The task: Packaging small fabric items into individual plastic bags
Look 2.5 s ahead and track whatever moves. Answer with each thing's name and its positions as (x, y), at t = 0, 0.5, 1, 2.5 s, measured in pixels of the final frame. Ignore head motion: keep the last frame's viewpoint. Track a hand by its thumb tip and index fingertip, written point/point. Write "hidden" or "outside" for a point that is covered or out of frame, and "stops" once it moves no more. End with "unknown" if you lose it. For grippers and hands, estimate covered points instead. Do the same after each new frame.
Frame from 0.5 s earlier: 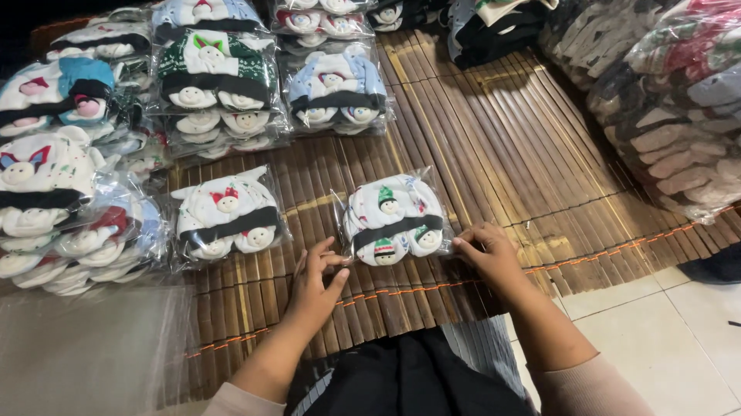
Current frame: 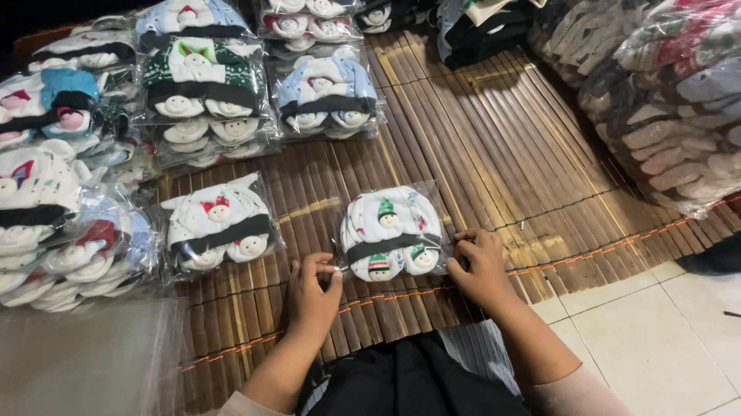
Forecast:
left hand: (338, 275)/(330, 258) (382, 220)/(371, 186) (381, 225)/(371, 192) (379, 232)/(356, 197)
right hand: (447, 260)/(458, 262) (390, 218)/(390, 186) (387, 224)/(387, 192) (384, 227)/(384, 197)

